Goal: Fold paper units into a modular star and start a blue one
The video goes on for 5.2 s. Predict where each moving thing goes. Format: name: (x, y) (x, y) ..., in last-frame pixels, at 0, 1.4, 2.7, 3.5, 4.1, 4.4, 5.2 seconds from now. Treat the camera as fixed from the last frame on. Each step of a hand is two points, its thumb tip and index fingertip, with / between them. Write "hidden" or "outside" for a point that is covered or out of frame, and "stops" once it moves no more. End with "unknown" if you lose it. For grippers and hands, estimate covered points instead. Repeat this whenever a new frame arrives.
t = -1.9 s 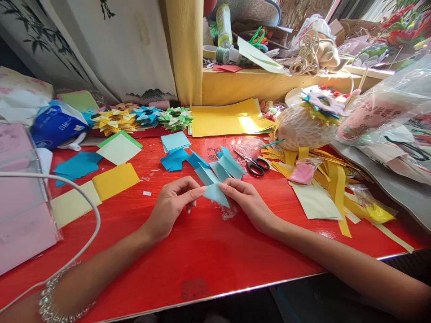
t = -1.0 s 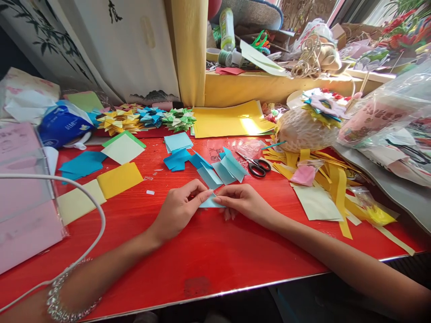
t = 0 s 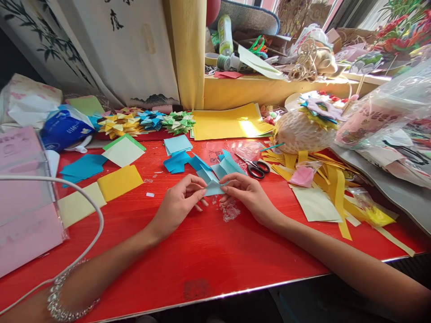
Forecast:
light blue origami paper: (213, 188) (212, 198) (212, 202) (209, 195) (210, 193) (209, 196) (209, 211)
left hand: (208, 190)/(206, 188) (211, 195)/(209, 192) (211, 194)/(208, 202) (211, 200)/(216, 184) (210, 193)/(216, 190) (213, 198)/(214, 206) (214, 201)/(214, 213)
right hand: (224, 187)/(221, 185) (221, 195)/(216, 184) (215, 204)/(217, 211) (220, 196)/(213, 202) (219, 198)/(219, 212) (215, 205)/(218, 218) (213, 216)/(218, 226)

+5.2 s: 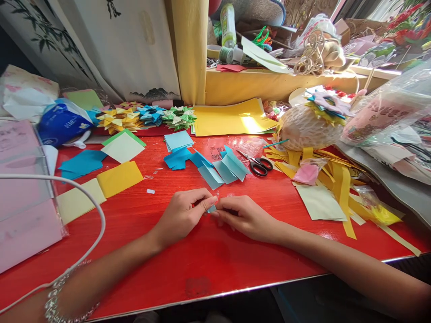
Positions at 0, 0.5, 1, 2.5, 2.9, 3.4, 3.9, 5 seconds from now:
light blue origami paper: (211, 208) (213, 194) (199, 171) hidden hidden hidden hidden hidden
dark blue origami paper: (176, 160) (176, 160) (176, 160) (216, 199) (216, 200) (218, 202) (222, 202) (225, 208)
left hand: (216, 198)/(216, 210) (210, 187)/(204, 201) (197, 175)/(194, 189) (206, 187)/(202, 175) (205, 189)/(200, 179) (204, 197)/(215, 190) (208, 205)/(223, 200) (211, 196)/(213, 194)
right hand: (215, 213)/(220, 224) (220, 198)/(217, 208) (230, 182)/(226, 192) (222, 198)/(221, 215) (225, 188)/(226, 201) (226, 187)/(224, 200) (228, 185)/(227, 196) (221, 196)/(221, 200)

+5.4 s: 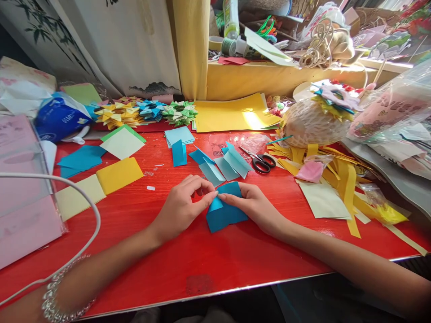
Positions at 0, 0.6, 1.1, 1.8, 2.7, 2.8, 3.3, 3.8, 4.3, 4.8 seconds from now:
dark blue origami paper: (226, 207) (224, 202) (222, 204) (222, 197) (223, 199) (224, 199) (223, 202) (223, 204) (223, 199) (225, 196)
left hand: (216, 192)/(213, 196) (216, 189)/(215, 195) (217, 192)/(212, 199) (215, 188)/(212, 195) (211, 183)/(213, 194) (213, 185)/(214, 193) (215, 187)/(215, 192) (216, 189)/(213, 196) (216, 190)/(212, 197) (216, 193)/(209, 202)
right hand: (221, 195)/(223, 201) (220, 197)/(218, 204) (219, 203)/(214, 204) (222, 191)/(221, 203) (220, 199)/(217, 205) (220, 199)/(217, 206) (219, 201)/(216, 208) (219, 204)/(217, 210) (220, 197)/(217, 202) (221, 195)/(223, 203)

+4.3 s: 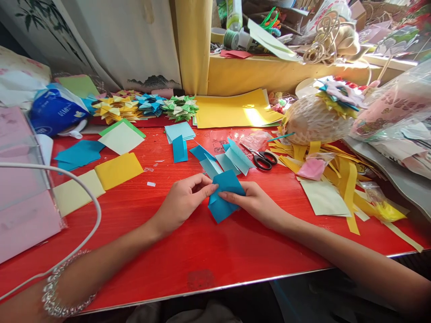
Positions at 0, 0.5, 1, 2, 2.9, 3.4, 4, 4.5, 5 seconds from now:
dark blue origami paper: (226, 196) (227, 192) (223, 200) (225, 196) (224, 204) (202, 147) (29, 31) (67, 42) (103, 73)
left hand: (218, 186)/(214, 193) (218, 189)/(210, 198) (216, 184)/(215, 193) (212, 182)/(215, 188) (211, 181)/(214, 189) (184, 143)/(181, 154) (69, 72)/(57, 56) (92, 82)/(94, 65) (118, 99)/(120, 100)
right hand: (222, 194)/(218, 199) (223, 192)/(225, 199) (221, 199)/(217, 203) (229, 185)/(219, 180) (233, 189)/(217, 184) (235, 199)/(224, 180) outside unknown

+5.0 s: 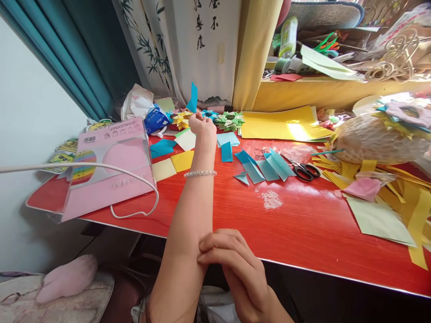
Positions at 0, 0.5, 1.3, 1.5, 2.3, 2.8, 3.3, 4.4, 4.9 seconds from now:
dark blue origami paper: (193, 98) (248, 101) (260, 178) (262, 179) (261, 177) (264, 184) stops
left hand: (195, 113)/(198, 114) (230, 113)/(230, 122) (259, 163)/(259, 169) (260, 165)/(259, 171) (256, 166)/(255, 171) (256, 173)/(253, 174) (257, 173)/(252, 175) (256, 175)/(253, 176) (253, 176)/(254, 181)
right hand: (228, 268)/(202, 263) (295, 227)/(299, 196) (265, 165)/(255, 162) (266, 166)/(255, 161) (266, 173)/(257, 164) (225, 216)/(212, 197) (214, 242)/(196, 231) (219, 258)/(211, 254) (219, 255)/(211, 254)

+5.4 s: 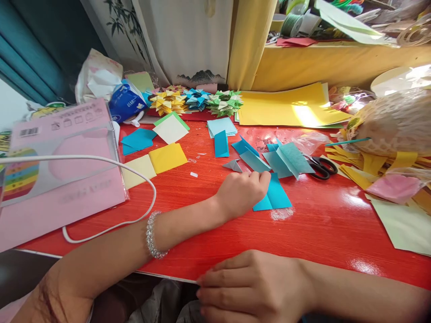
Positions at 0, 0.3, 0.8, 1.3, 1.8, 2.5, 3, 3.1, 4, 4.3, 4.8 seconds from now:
dark blue origami paper: (273, 194) (271, 193) (272, 190) (282, 186) (279, 181) (272, 182) (273, 184) (273, 185) (274, 187) (274, 189) (273, 194)
left hand: (255, 180)/(258, 184) (257, 183)/(259, 183) (263, 174)/(255, 176) (269, 170)/(264, 177) (269, 165)/(266, 172) (267, 162)/(263, 169) (266, 164)/(264, 171) (266, 164)/(263, 170) (275, 164)/(259, 176) (272, 165)/(261, 177) (274, 171)/(265, 180)
right hand: (224, 318)/(210, 304) (279, 189)/(281, 192) (280, 175)/(285, 166) (288, 170)/(281, 165) (286, 171)/(278, 165) (286, 175)/(278, 165) (290, 179)/(275, 170) (290, 179)/(274, 171) (290, 179)/(272, 173) (287, 175)/(271, 171) (280, 179)/(264, 189)

